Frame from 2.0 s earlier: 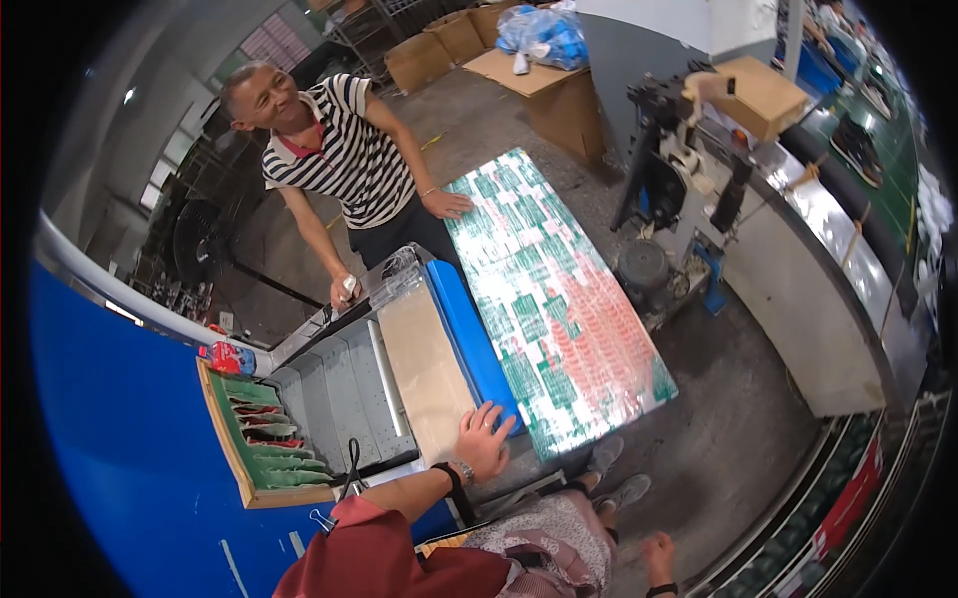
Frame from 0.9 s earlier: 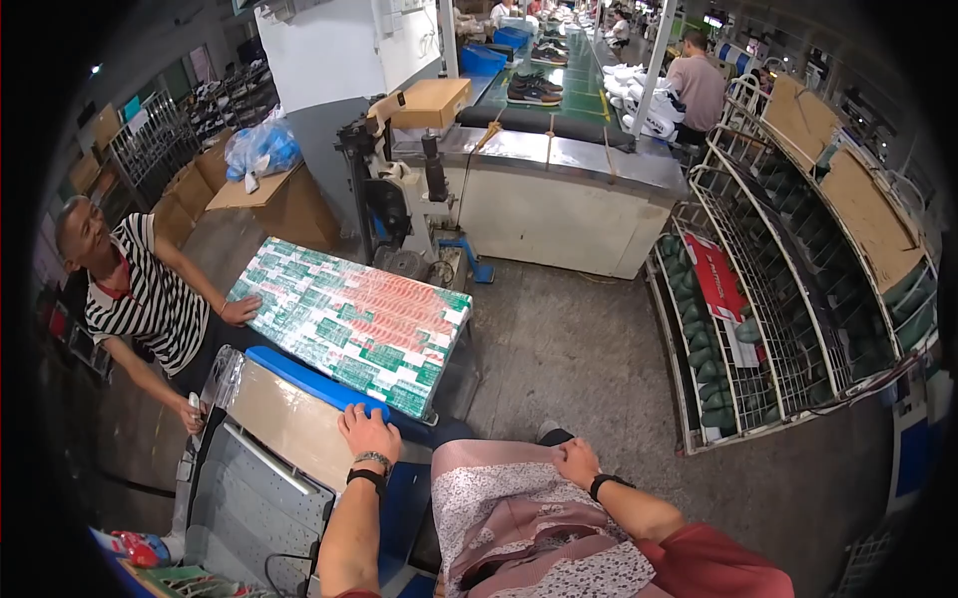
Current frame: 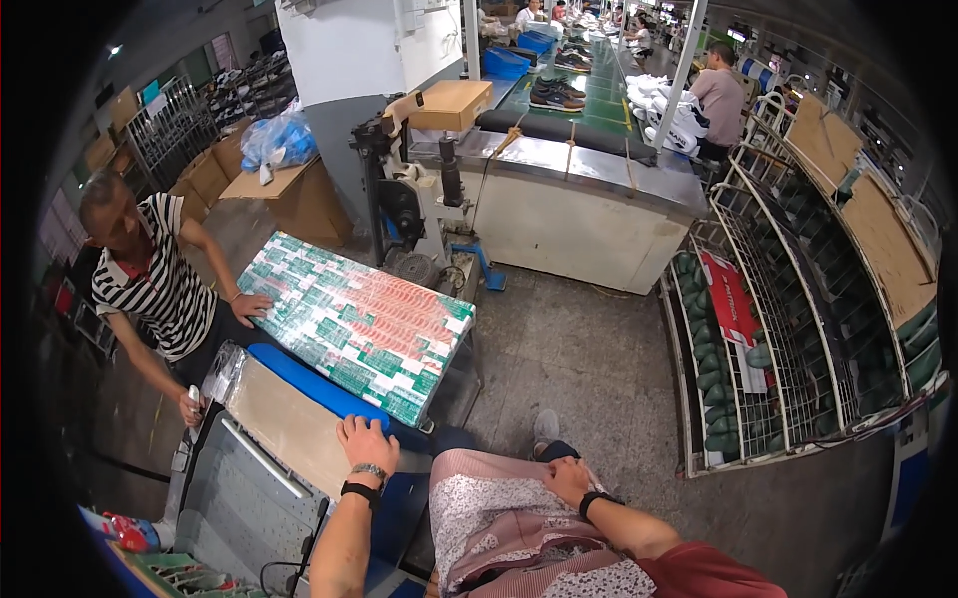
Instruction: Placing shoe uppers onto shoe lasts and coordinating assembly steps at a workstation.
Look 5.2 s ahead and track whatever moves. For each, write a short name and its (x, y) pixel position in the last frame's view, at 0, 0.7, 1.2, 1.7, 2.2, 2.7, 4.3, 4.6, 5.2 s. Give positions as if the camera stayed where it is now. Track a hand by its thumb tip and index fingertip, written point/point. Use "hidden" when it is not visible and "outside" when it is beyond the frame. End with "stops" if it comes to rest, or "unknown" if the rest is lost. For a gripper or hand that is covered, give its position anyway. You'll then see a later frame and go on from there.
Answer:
right hand: (547, 475)/(551, 468) (549, 475)/(553, 467) (550, 473)/(554, 466) (421, 426)/(360, 380) (410, 406)/(398, 310) (474, 454)/(435, 432) (715, 350)/(729, 199) (841, 396)/(878, 243) (820, 523)/(929, 380)

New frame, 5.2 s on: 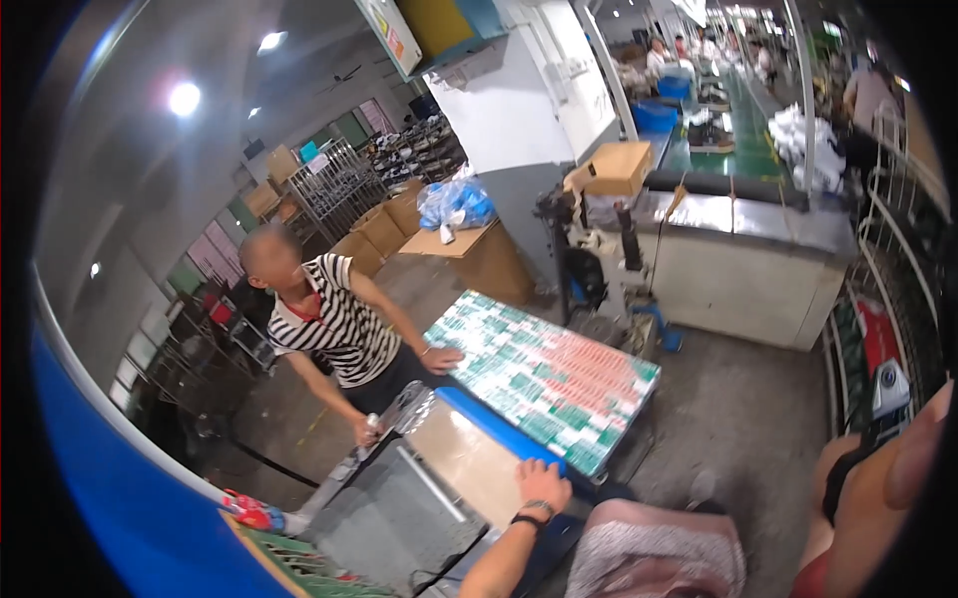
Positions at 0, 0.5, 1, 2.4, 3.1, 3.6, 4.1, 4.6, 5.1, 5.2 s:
right hand: (849, 521)/(901, 435) (812, 581)/(860, 541) (637, 462)/(629, 427) (662, 535)/(666, 538) (659, 531)/(658, 529) (691, 522)/(694, 512) (692, 529)/(700, 514) stops

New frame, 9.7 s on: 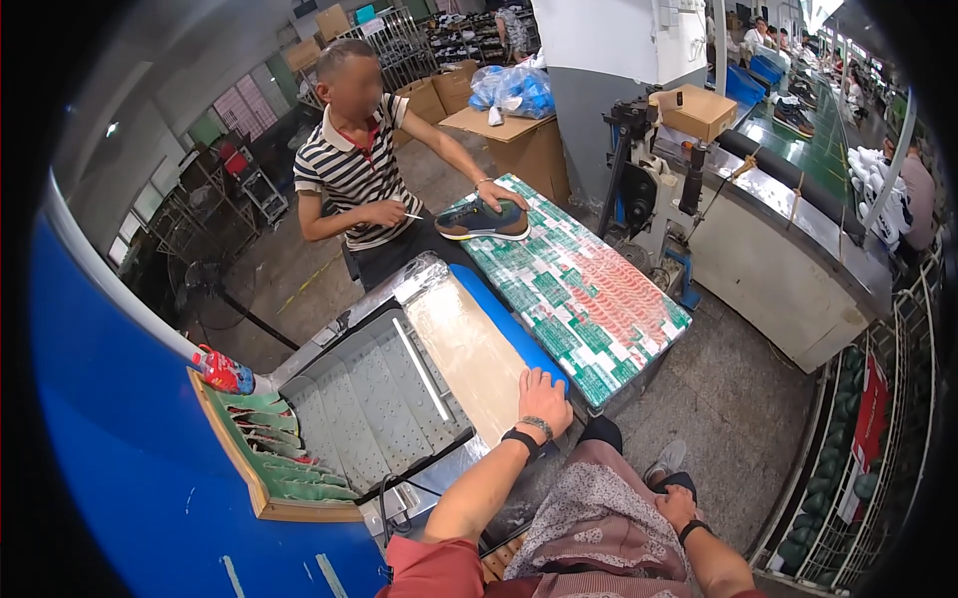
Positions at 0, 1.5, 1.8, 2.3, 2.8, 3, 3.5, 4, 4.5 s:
navy and tan sneaker: (482, 221) (482, 221) (482, 221) (482, 221) (482, 221) (482, 221) (482, 221) (482, 221) (547, 282)
green shoe last: (493, 209) (493, 209) (493, 209) (493, 209) (493, 209) (493, 209) (493, 209) (493, 209) (553, 291)
left hand: (565, 402)/(559, 388) (560, 403)/(554, 388) (564, 404)/(557, 390) (562, 402)/(555, 368) (564, 401)/(555, 362) (567, 399)/(555, 361) (566, 399)/(556, 361) (573, 401)/(560, 363) (571, 325)/(541, 296)

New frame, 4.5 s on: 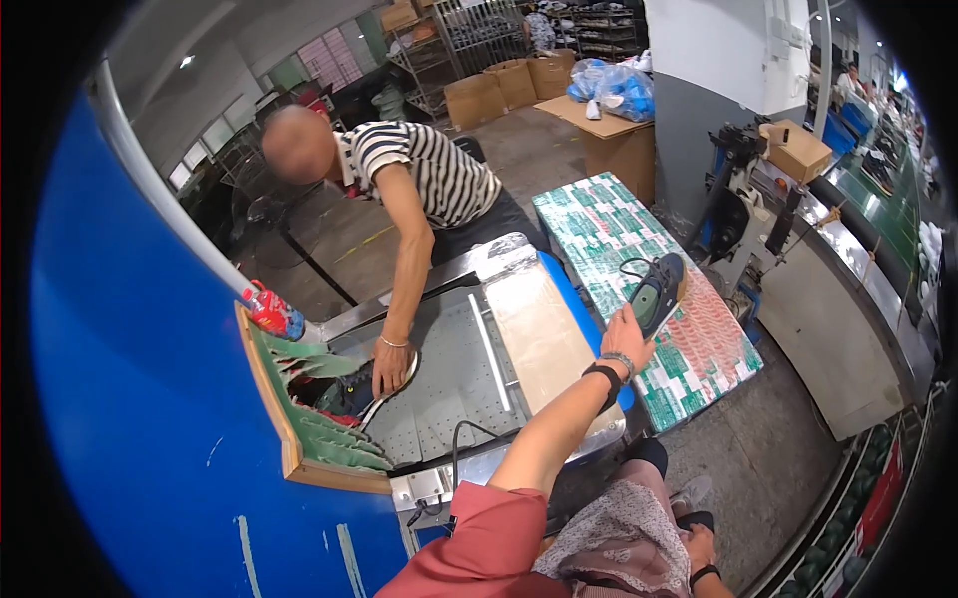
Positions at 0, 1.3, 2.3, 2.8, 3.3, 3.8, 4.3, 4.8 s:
navy and tan sneaker: (654, 296) (694, 366) (759, 351) (804, 300) (819, 185) (877, 79) (878, 147) (849, 149)
green shoe last: (645, 303) hidden (740, 388) (793, 322) (810, 211) (875, 102) (859, 154) (824, 151)
left hand: (648, 340)/(624, 303) (654, 362)/(635, 346) (665, 369)/(647, 345) (686, 349)/(680, 341) (707, 313)/(705, 305) (820, 238)/(809, 229) (830, 249)/(831, 247) (807, 206)/(810, 215)
right hand: (683, 537)/(692, 529) (669, 529)/(678, 519) (651, 428)/(692, 390) (713, 410)/(727, 363) (775, 349)/(762, 307) (871, 236)/(853, 204) (855, 220)/(841, 226) (825, 181)/(819, 167)

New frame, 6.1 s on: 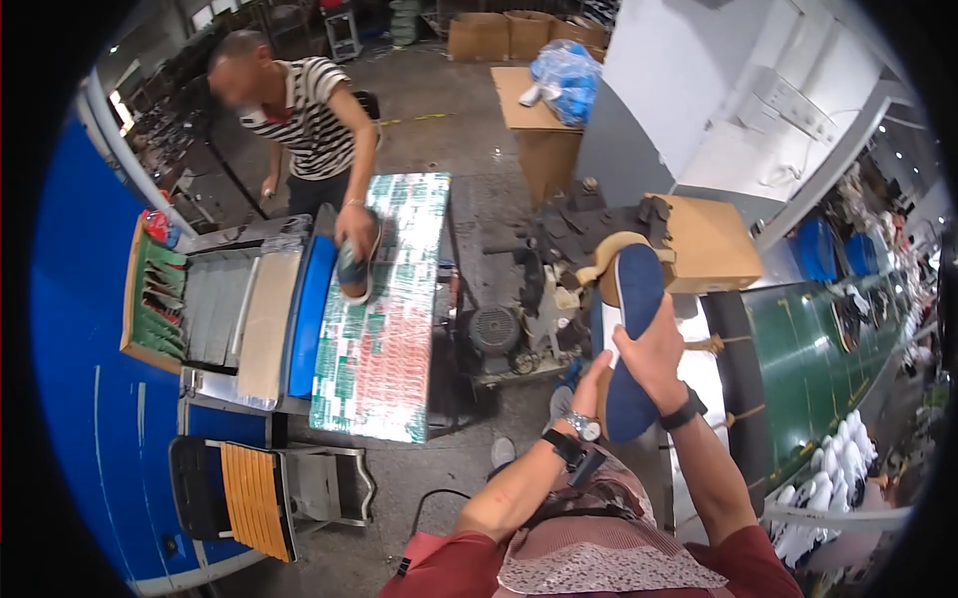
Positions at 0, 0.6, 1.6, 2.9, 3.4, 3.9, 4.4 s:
navy and tan sneaker: (629, 338) (603, 436) (693, 388) stops
green shoe last: hidden (620, 326) (728, 468) (721, 473) (722, 477) (722, 477) hidden
navy and tan sneaker on a green last: (358, 260) (358, 260) (358, 260) (346, 305) (415, 367) (676, 431) (643, 344)
left hand: (605, 353)/(630, 364) (558, 455)/(560, 430) (676, 408)/(677, 384) (387, 308)/(366, 285) (417, 389)/(395, 361) (623, 447)/(659, 425) (612, 374)/(612, 322)
right hand: (623, 329)/(666, 294) (667, 352)/(632, 349) (728, 464)/(733, 461) (668, 490)/(683, 482) (630, 508)/(638, 495) (669, 399)/(628, 396) (638, 307)/(672, 267)

